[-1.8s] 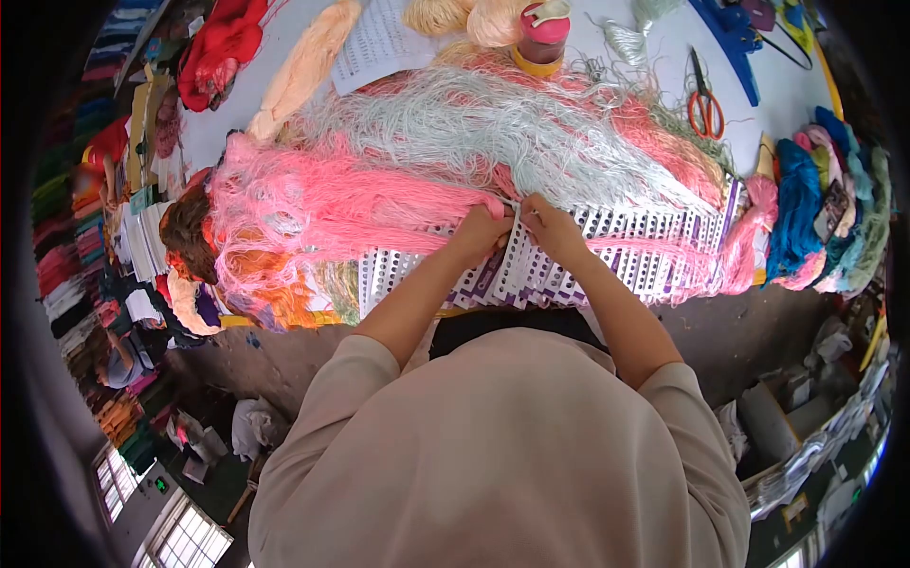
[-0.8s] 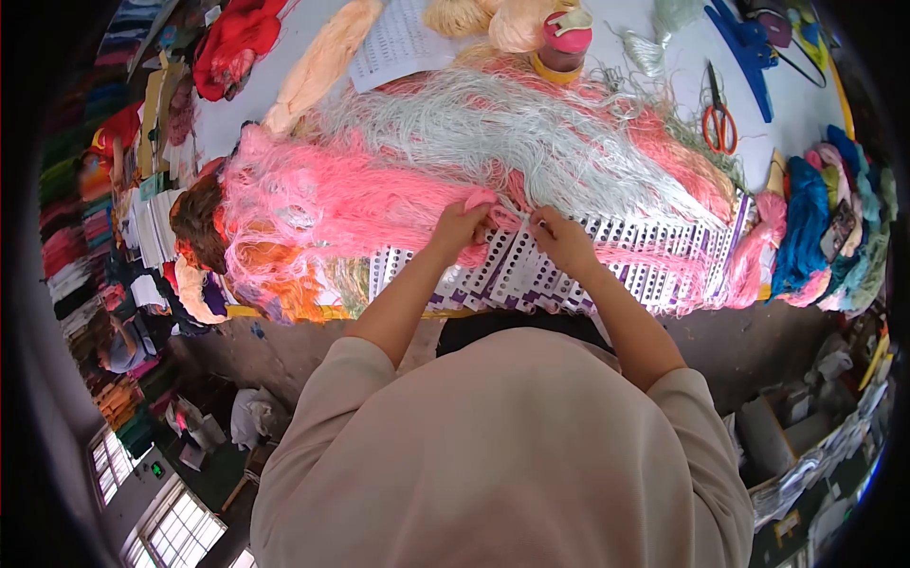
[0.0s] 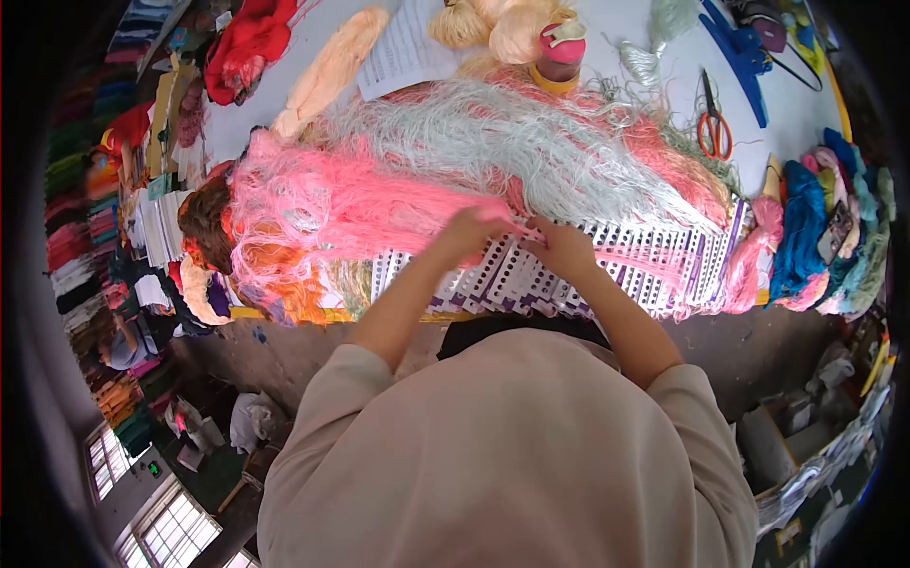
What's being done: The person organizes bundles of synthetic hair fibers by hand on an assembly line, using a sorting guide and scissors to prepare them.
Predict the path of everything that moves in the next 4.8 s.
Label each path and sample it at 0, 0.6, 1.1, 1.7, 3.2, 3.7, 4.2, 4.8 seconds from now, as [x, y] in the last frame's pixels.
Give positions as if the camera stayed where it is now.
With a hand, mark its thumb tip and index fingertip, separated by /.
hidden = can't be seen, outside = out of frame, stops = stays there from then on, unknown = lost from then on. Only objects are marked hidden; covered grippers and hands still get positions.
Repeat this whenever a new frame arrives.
pink fiber bundle: [373, 204] [310, 222] [277, 292] [272, 307] [269, 314] [300, 280] [338, 206] [379, 199]
left hand: [503, 226]/[505, 228] [361, 217]/[375, 216] [413, 298]/[467, 278] [394, 306]/[443, 301] [409, 328]/[446, 312] [272, 210]/[277, 211] [236, 201]/[242, 195] [534, 228]/[530, 237]
right hand: [527, 244]/[535, 228] [519, 252]/[528, 230] [443, 312]/[443, 298] [462, 326]/[457, 314] [447, 341]/[440, 339] [729, 333]/[719, 337] [809, 296]/[811, 289] [549, 228]/[551, 227]

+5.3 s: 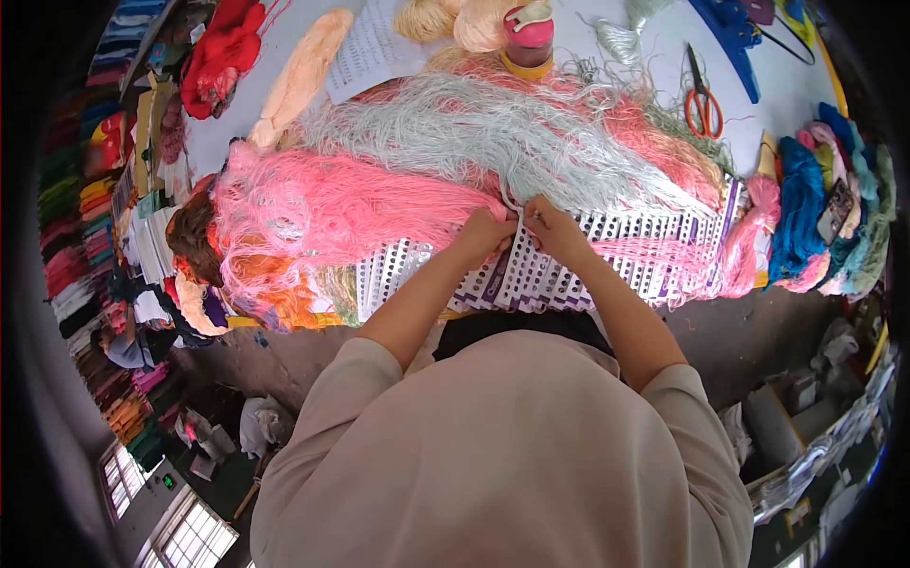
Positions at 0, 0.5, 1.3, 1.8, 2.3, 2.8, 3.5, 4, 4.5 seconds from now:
pink fiber bundle: [358, 202] [356, 203] [350, 205] [352, 211] [305, 228] [252, 316] [238, 343] stops
left hand: [519, 225]/[517, 235] [522, 224]/[522, 233] [499, 222]/[508, 221] [478, 218]/[478, 232] [304, 206]/[326, 210] [378, 303]/[444, 272] [352, 342]/[412, 325] [363, 347]/[419, 322] [369, 335]/[442, 319]
right hand: [526, 224]/[530, 221] [530, 223]/[532, 220] [526, 228]/[530, 225] [519, 242]/[531, 222] [520, 250]/[533, 225] [421, 318]/[424, 302] [427, 343]/[422, 335] [416, 352]/[415, 350] [415, 348]/[417, 345]

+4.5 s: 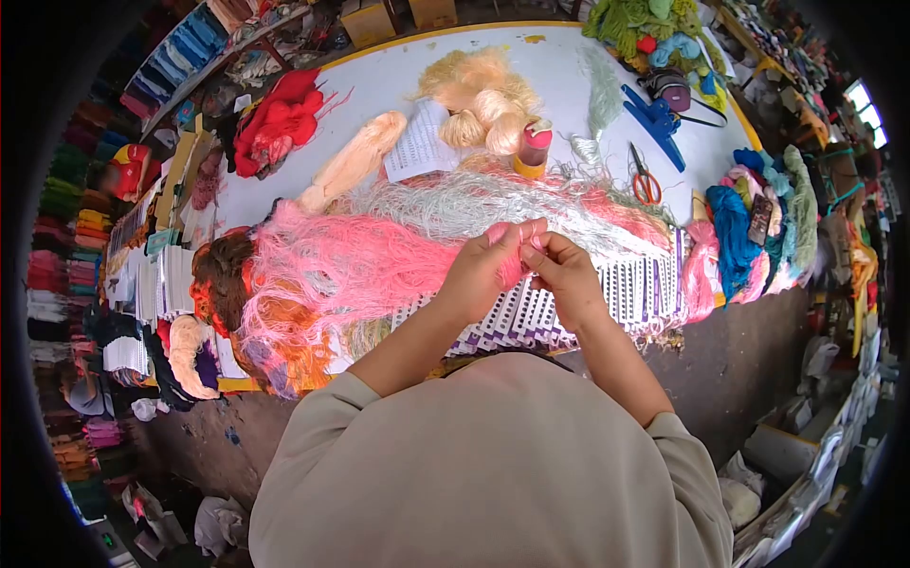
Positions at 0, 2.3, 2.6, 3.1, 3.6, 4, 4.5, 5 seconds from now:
pink fiber bundle: [373, 260] [401, 248] [412, 248] [426, 238] [421, 243] [417, 244] [419, 245] [419, 231]
left hand: [511, 224]/[543, 228] [374, 229]/[385, 225] [538, 276]/[535, 281] [543, 265]/[542, 272] [525, 266]/[523, 268] [524, 260]/[522, 265] [544, 277]/[546, 282] [387, 206]/[398, 213]
right hand: [527, 248]/[525, 252] [708, 250]/[708, 244] [562, 266]/[561, 265] [551, 266]/[552, 265] [550, 268]/[553, 267] stops

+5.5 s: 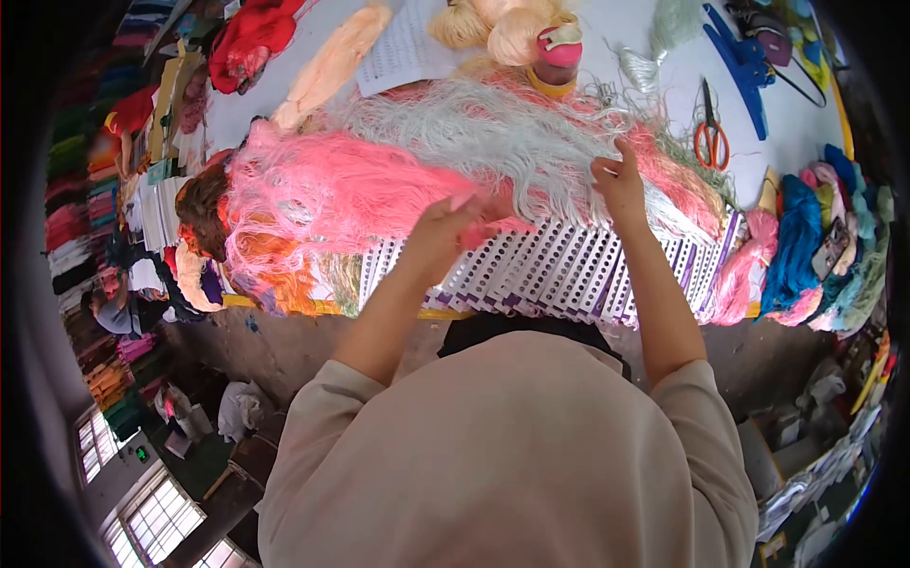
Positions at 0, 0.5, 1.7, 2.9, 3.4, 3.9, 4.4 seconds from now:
pink fiber bundle: [355, 189] [317, 227] [281, 288] [280, 292] [279, 297] [273, 303] [261, 312]
left hand: [474, 195]/[493, 202] [485, 222]/[523, 207] [443, 312]/[490, 299] [432, 301]/[479, 303] [440, 320]/[492, 304] [435, 334]/[477, 313] [357, 287]/[383, 297]
right hand: [593, 170]/[612, 145] [510, 244]/[508, 237] [471, 319]/[471, 312] [477, 318]/[473, 308] [472, 328]/[468, 321] [469, 336]/[461, 327] [515, 369]/[514, 358]

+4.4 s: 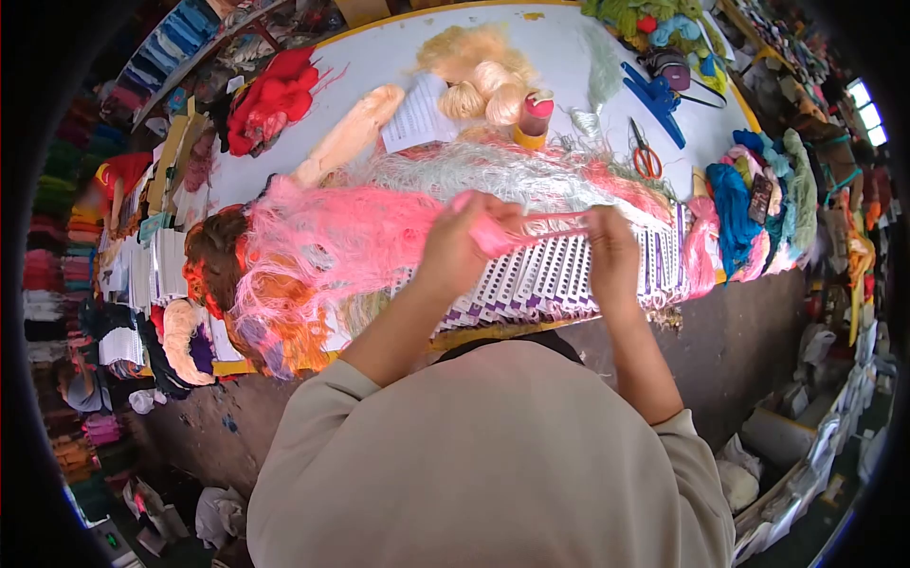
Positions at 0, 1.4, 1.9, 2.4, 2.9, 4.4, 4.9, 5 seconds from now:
pink fiber bundle: [370, 234] [432, 212] [446, 205] [443, 205] [439, 209] [443, 202] [423, 195] [425, 187]
white and purple perforated sorting cards: [540, 281] [561, 281] [568, 277] [569, 277] [570, 276] [569, 274] stops
left hand: [476, 195]/[494, 203] [554, 236]/[554, 243] [561, 233]/[559, 240] [549, 223]/[549, 234] [556, 232]/[549, 236] [537, 222]/[532, 229] [410, 175]/[418, 184] [450, 183]/[461, 193]
right hand: [593, 219]/[587, 225] [566, 235]/[566, 234] [569, 232]/[569, 233] [570, 233]/[568, 234] [569, 234]/[569, 234] [564, 244]/[565, 235] [560, 249]/[563, 236] [559, 250]/[561, 232]

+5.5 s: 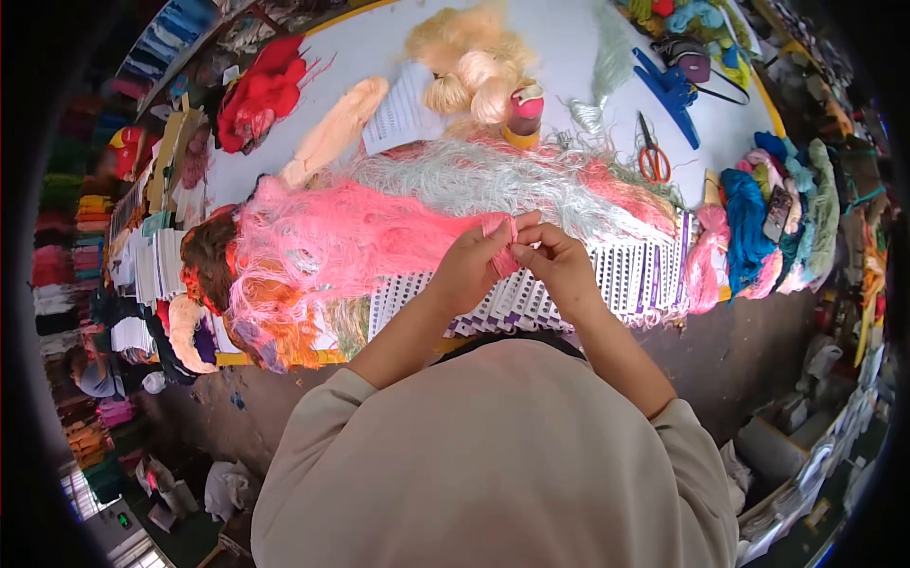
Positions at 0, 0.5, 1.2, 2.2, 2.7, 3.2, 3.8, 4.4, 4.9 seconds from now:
pink fiber bundle: [370, 231] [342, 253] [337, 263] [340, 264] [340, 264] [372, 246] [388, 227] [415, 223] [419, 222]
left hand: [504, 219]/[533, 218] [494, 244]/[516, 242] [487, 248]/[527, 249] [489, 249]/[531, 248] [498, 253]/[530, 246] [353, 199]/[359, 199] [348, 190]/[356, 185] [552, 253]/[548, 260] [538, 249]/[535, 253]
right hand: [517, 250]/[515, 245] [510, 263]/[510, 263] [508, 271]/[506, 270] [512, 271]/[510, 270] [525, 264]/[522, 265] [694, 250]/[681, 246] [738, 243]/[736, 238] [563, 252]/[564, 250] [561, 254]/[564, 251]

